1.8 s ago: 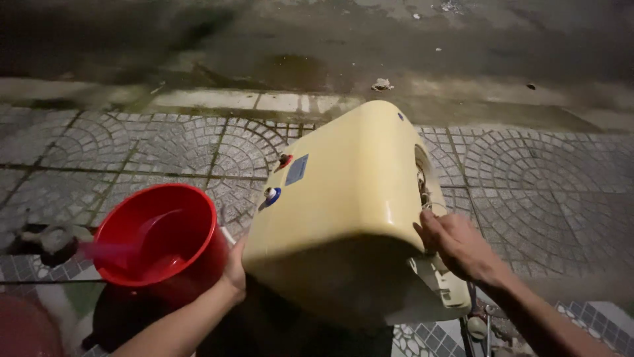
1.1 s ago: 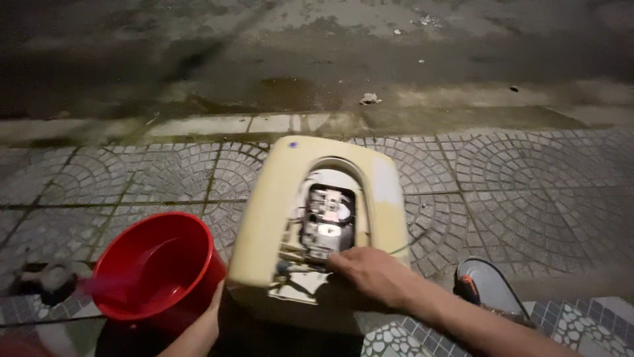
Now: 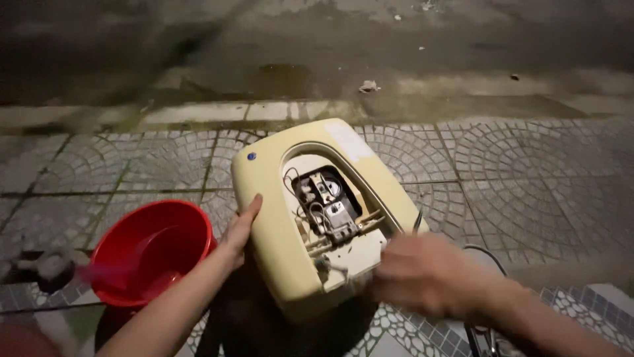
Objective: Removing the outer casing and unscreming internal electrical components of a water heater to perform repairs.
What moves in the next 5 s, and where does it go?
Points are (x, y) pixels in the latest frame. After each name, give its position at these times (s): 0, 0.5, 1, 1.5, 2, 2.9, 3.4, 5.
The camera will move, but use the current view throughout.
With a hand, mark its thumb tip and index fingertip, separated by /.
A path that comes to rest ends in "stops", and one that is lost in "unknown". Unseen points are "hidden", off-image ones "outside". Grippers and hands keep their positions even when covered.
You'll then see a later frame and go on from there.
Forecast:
orange and blue screwdriver: (468, 282) (468, 282) (468, 282) (468, 282) (468, 282) (468, 282) (468, 282) (452, 153)
left hand: (272, 195)/(258, 215) (279, 197)/(249, 207) (291, 201)/(252, 196) (304, 200)/(308, 182) (321, 183)/(330, 180) (327, 189)/(324, 181) (326, 190)/(323, 183) (335, 192)/(334, 188)
right hand: (372, 285)/(382, 284) (375, 199)/(377, 203) (382, 221)/(390, 211) (359, 205)/(349, 190) (410, 188)/(411, 175) (484, 331)/(496, 339) (491, 313)/(490, 294) (464, 130)/(443, 147)

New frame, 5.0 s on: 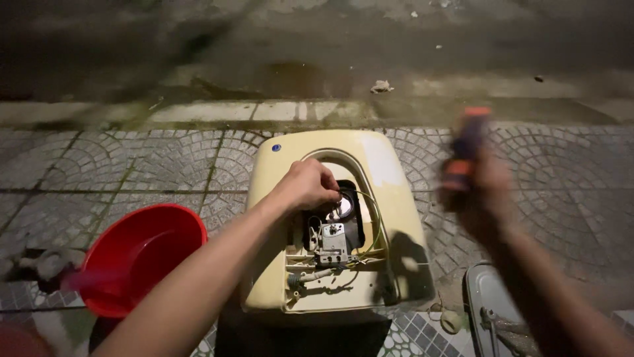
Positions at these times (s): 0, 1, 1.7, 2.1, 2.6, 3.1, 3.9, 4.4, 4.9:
orange and blue screwdriver: (463, 164) (286, 146) (308, 193) (309, 201) (311, 205) stops
left hand: (338, 196)/(338, 192) (262, 107)/(276, 116) (317, 192)/(325, 171) (317, 205)/(327, 184) (335, 198)/(333, 193) (332, 193)/(335, 192) (334, 197)/(334, 185) (333, 201)/(334, 187) (335, 204)/(337, 190)
right hand: (476, 135)/(453, 151) (376, 201)/(372, 186) (352, 204)/(350, 201) (350, 192)/(341, 192) (341, 194)/(338, 193) (362, 191)/(355, 184) (357, 184)/(346, 174) (356, 189)/(349, 180) (360, 189)/(351, 180)

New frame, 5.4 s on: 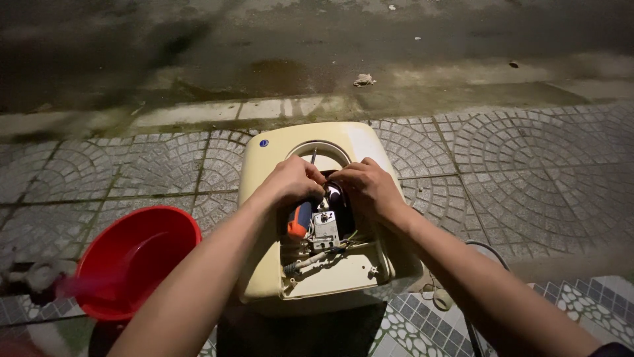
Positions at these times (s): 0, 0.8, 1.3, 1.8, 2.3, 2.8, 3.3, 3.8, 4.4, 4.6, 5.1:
orange and blue screwdriver: (302, 205) (301, 199) (269, 160) (278, 140) (297, 145) (306, 155) (304, 150) (311, 152) stops
left hand: (322, 195)/(325, 185) (309, 174)/(313, 168) (283, 140)/(282, 140) (316, 139)/(281, 141) (328, 153)/(277, 83) (336, 164)/(300, 105) (330, 154)/(293, 93) (335, 156)/(305, 98) (333, 141)/(322, 107) (332, 128)/(316, 102) (328, 125)/(323, 104)
right hand: (342, 187)/(330, 180) (337, 191)/(331, 189) (334, 196)/(327, 190) (331, 215)/(319, 202) (332, 217)/(321, 198) (336, 208)/(330, 177) (325, 205)/(320, 196) (323, 204)/(318, 193) (325, 204)/(320, 196) stops

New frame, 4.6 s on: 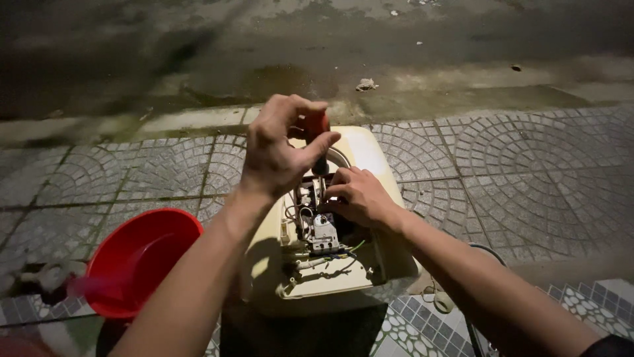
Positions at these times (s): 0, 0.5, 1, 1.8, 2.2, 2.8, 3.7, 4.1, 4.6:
left hand: (335, 133)/(320, 107) (331, 131)/(326, 110) (320, 122)/(317, 105) (321, 126)/(317, 105) (317, 122)/(312, 98) (325, 125)/(317, 102) (320, 122)/(314, 95) (324, 127)/(319, 97) (332, 131)/(325, 104)
right hand: (328, 208)/(325, 199) (328, 209)/(327, 197) (331, 207)/(327, 192) (332, 268)/(323, 181) (332, 264)/(323, 191) (332, 265)/(323, 195) (331, 260)/(322, 197) stops

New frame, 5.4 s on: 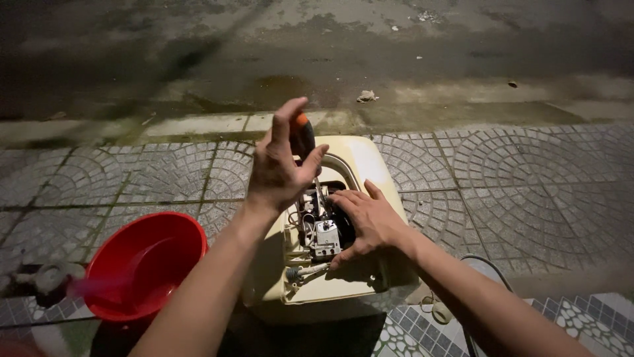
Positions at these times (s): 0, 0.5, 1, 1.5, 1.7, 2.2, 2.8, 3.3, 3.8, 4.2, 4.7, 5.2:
orange and blue screwdriver: (307, 154) (286, 153) (312, 157) (307, 150) (305, 145) (318, 161) (311, 161) (314, 163) (323, 158) (323, 158) (320, 159) (318, 157)
left hand: (323, 149)/(301, 104) (281, 118)/(255, 103) (312, 113)/(295, 97) (307, 117)/(271, 92) (329, 137)/(290, 89) (338, 157)/(324, 117) (327, 158)/(314, 119) (333, 157)/(318, 117) (347, 153)/(334, 118) (341, 149)/(336, 116) (332, 140)/(330, 120) (334, 130)/(333, 114)
right hand: (331, 269)/(328, 197) (333, 268)/(326, 202) (333, 269)/(327, 203) (333, 270)/(326, 200) (332, 269)/(326, 198) (331, 268)/(329, 195) (333, 269)/(324, 209) (330, 267)/(328, 200) (325, 238)/(328, 197) (329, 211)/(324, 199) stops

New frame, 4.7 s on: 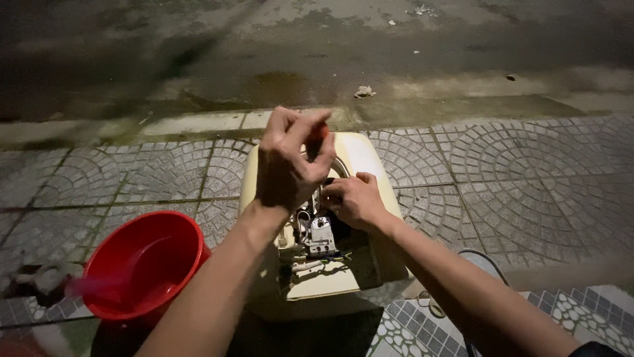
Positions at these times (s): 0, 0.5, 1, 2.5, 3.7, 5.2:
orange and blue screwdriver: (317, 156) (315, 153) (314, 153) (322, 155) (319, 158) (332, 152)
left hand: (329, 136)/(327, 116) (331, 126)/(329, 110) (329, 128)/(328, 107) (338, 128)/(334, 106) (331, 140)/(332, 110) (340, 111)/(343, 138)
right hand: (329, 206)/(323, 200) (331, 209)/(323, 201) (334, 208)/(326, 202) (332, 192)/(334, 191) (337, 197)/(331, 193) (338, 196)/(338, 198)

